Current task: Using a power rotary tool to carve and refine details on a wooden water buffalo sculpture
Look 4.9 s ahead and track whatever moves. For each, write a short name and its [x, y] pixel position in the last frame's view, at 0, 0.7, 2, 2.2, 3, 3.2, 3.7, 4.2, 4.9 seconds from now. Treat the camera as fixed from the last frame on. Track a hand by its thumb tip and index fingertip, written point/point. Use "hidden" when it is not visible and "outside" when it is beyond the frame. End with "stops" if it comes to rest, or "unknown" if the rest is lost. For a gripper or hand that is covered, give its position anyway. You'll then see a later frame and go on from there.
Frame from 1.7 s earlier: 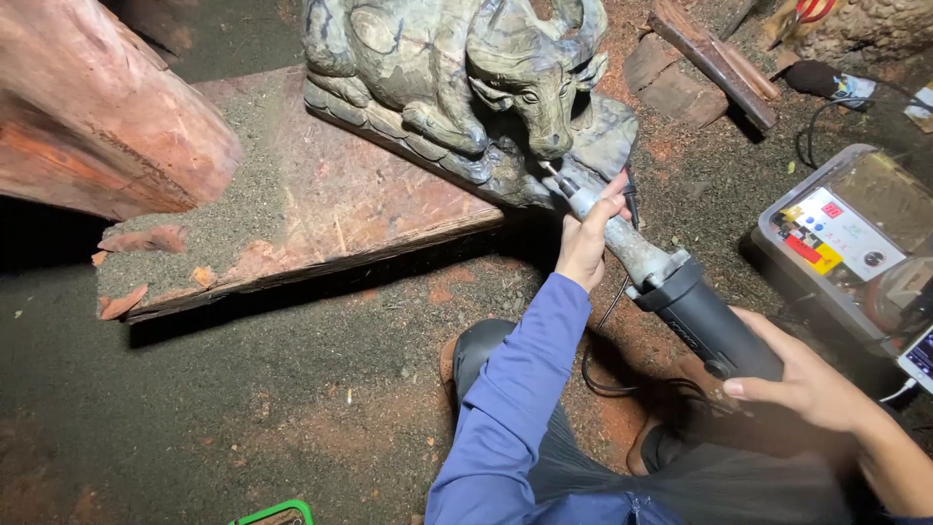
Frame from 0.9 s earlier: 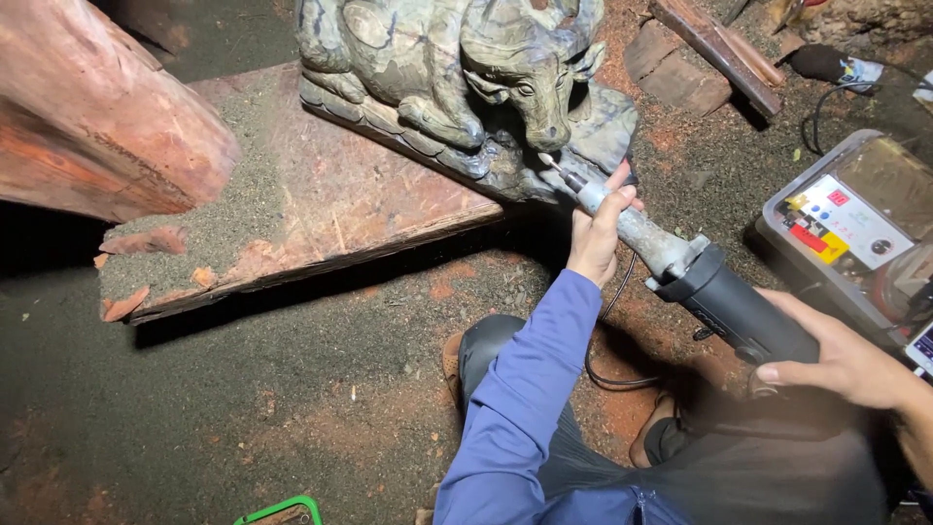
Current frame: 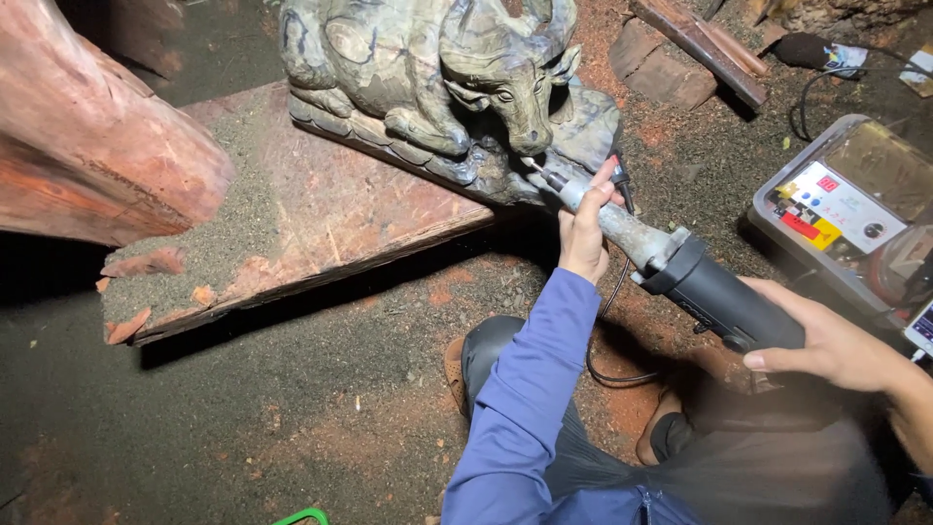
black and silver rotary grinder: [668, 262] [647, 321] [610, 330] [629, 348] [728, 267] [707, 286] [719, 285] [741, 296] [735, 309]
wooden water buffalo sculpture: [440, 85] [440, 85] [440, 85] [440, 85] [440, 85] [458, 101] [463, 116] [450, 129] [437, 129]
left hand: [605, 189]/[623, 184] [635, 220]/[629, 200] [609, 227]/[618, 223] [641, 241]/[647, 225] [338, 105]/[320, 103] outside outside [363, 84]/[347, 80] [570, 188]/[528, 157]
right hand: [747, 359]/[730, 285] [685, 459]/[675, 386] [651, 478]/[618, 428] [655, 481]/[623, 428] [753, 387]/[699, 333] [675, 314]/[668, 292] [605, 270]/[617, 269] [748, 419]/[691, 382] [758, 444]/[705, 411]

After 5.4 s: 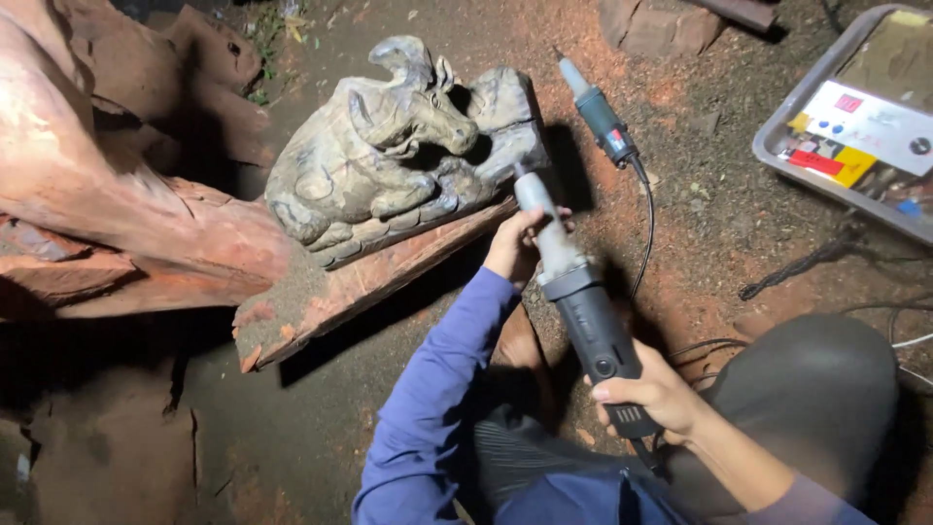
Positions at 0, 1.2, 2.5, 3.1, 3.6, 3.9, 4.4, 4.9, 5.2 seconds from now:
black and silver rotary grinder: [569, 279] [546, 269] [534, 282] [522, 287] [527, 292] [517, 282] [520, 285] [527, 285] [527, 287]
left hand: [541, 215]/[548, 214] [553, 184]/[542, 164] [524, 201]/[532, 181] [517, 206]/[526, 171] [521, 207]/[533, 179] [508, 202]/[524, 173] [508, 205]/[524, 173] [516, 203]/[528, 174] [518, 206]/[527, 175]
right hand: [593, 392]/[593, 366] [537, 373]/[545, 350] [534, 393]/[547, 353] [514, 392]/[535, 364] [521, 387]/[537, 355] [511, 377]/[528, 345] [513, 377]/[530, 345] [524, 374]/[540, 339] [525, 376]/[540, 339]

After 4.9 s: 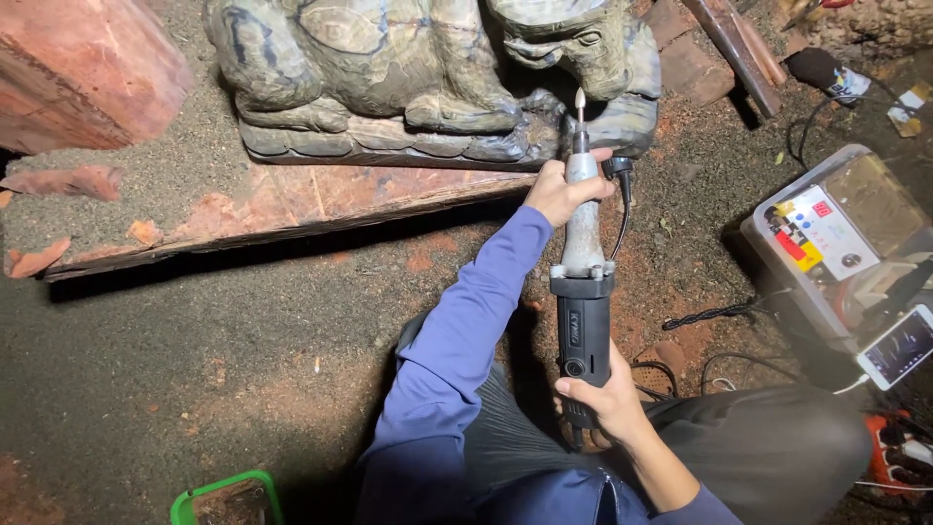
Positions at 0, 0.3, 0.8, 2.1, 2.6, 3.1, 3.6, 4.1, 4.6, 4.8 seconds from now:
black and silver rotary grinder: [582, 281] [580, 284] [641, 319] [662, 299] [718, 303] [686, 291] [695, 295] [670, 284] [622, 270] [603, 244]
wooden water buffalo sculpture: [432, 67] [432, 67] [432, 67] [432, 67] [453, 77] [452, 68] [442, 66] [441, 95] stops
left hand: [610, 186]/[614, 155] [609, 190]/[613, 156] [632, 242]/[572, 243] [491, 158]/[485, 169] [557, 157]/[567, 111] [549, 168]/[550, 140] [270, 54]/[229, 21] [297, 120]/[240, 91] [641, 187]/[632, 199] [628, 155]/[610, 157]
right hand: [557, 382]/[571, 343] [556, 384]/[569, 343] [622, 433]/[589, 397] [643, 413]/[616, 358] [678, 422]/[654, 358] [664, 411]/[629, 374] [673, 415]/[631, 382] [648, 397]/[615, 371] [613, 386]/[599, 354] [597, 360]/[597, 327]

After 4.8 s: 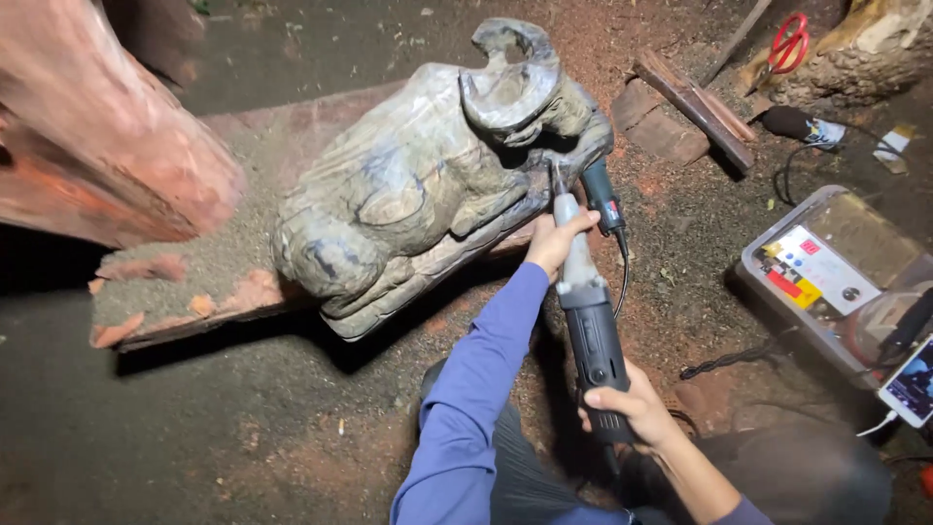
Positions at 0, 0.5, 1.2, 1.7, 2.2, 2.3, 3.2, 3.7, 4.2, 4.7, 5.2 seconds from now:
black and silver rotary grinder: [583, 292] [566, 267] [570, 280] [575, 284] [575, 284] [577, 285] [575, 266] [569, 266] [580, 278] [600, 287] [599, 288]
left hand: [596, 215]/[584, 218] [589, 191]/[580, 196] [592, 204]/[582, 192] [591, 211]/[583, 201] [593, 209]/[584, 199] [592, 211]/[582, 204] [581, 188]/[583, 180] [579, 189]/[583, 177] [591, 199]/[588, 184] [605, 203]/[588, 182] [601, 211]/[584, 186]
right hand: [586, 399]/[587, 369] [553, 364]/[560, 346] [556, 376]/[567, 356] [559, 382]/[572, 360] [560, 381]/[571, 358] [561, 383]/[573, 358] [579, 375]/[568, 359] [564, 375]/[554, 360] [585, 392]/[574, 370] [608, 374]/[614, 338] [604, 375]/[610, 336]

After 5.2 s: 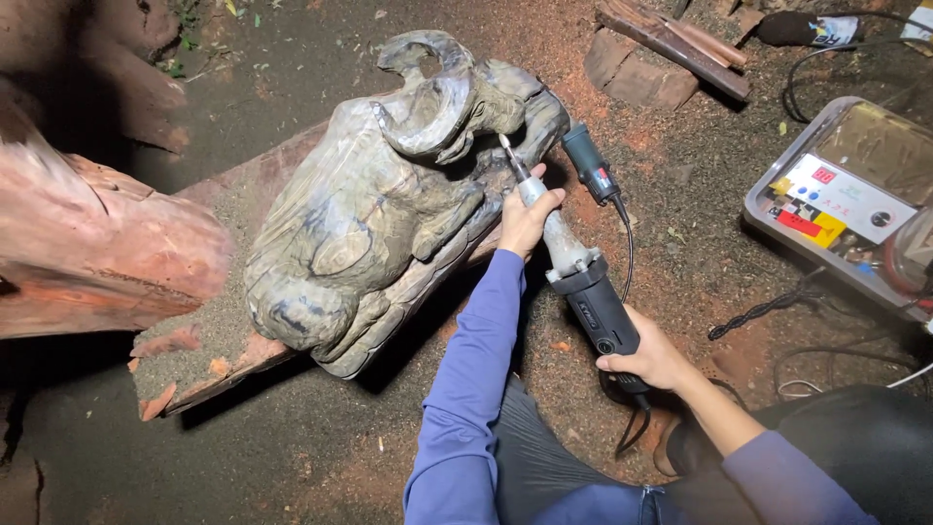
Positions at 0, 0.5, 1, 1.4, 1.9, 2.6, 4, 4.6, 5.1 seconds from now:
black and silver rotary grinder: [577, 273] [575, 267] [574, 269] [570, 270] [564, 268] [562, 265] [592, 260] stops
left hand: [563, 193]/[545, 168] [561, 192]/[547, 170] [563, 198]/[549, 175] [561, 200]/[547, 173] [556, 197]/[546, 173] [556, 189]/[552, 181] [569, 169]/[550, 161] [572, 186]/[559, 191] [570, 186]/[557, 189]
right hand: [597, 361]/[597, 319] [593, 348]/[594, 306] [586, 348]/[589, 303] [580, 347]/[585, 310] [574, 350]/[581, 318] [574, 348]/[582, 318] [621, 350]/[627, 308] [615, 334]/[623, 284] [612, 337]/[618, 286]

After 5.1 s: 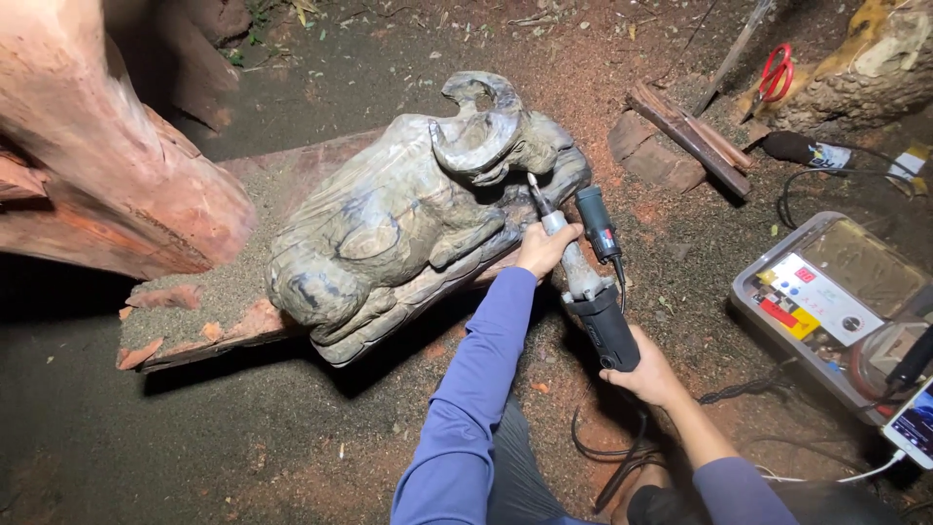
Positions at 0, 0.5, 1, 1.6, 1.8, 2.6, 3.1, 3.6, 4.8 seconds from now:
black and silver rotary grinder: [590, 296] [599, 353] [645, 324] [667, 342] [666, 331] [674, 331] [592, 353] [533, 332] [535, 330]
wooden water buffalo sculpture: [423, 219] [423, 219] [429, 204] [415, 178] [415, 177] [405, 197] stops
left hand: [585, 230]/[572, 232] [619, 282]/[595, 277] [367, 296]/[303, 294] [316, 233]/[251, 223] [411, 227]/[403, 208] [537, 212]/[546, 195] [596, 315]/[590, 296] [538, 267]/[530, 249] [535, 271]/[528, 250]
right hand: [599, 377]/[612, 331] [584, 414]/[575, 404] [622, 392]/[605, 373] [636, 401]/[625, 382] [632, 394]/[617, 373] [636, 395]/[616, 377] [577, 412]/[582, 404] [534, 393]/[546, 375] [533, 388]/[541, 366]

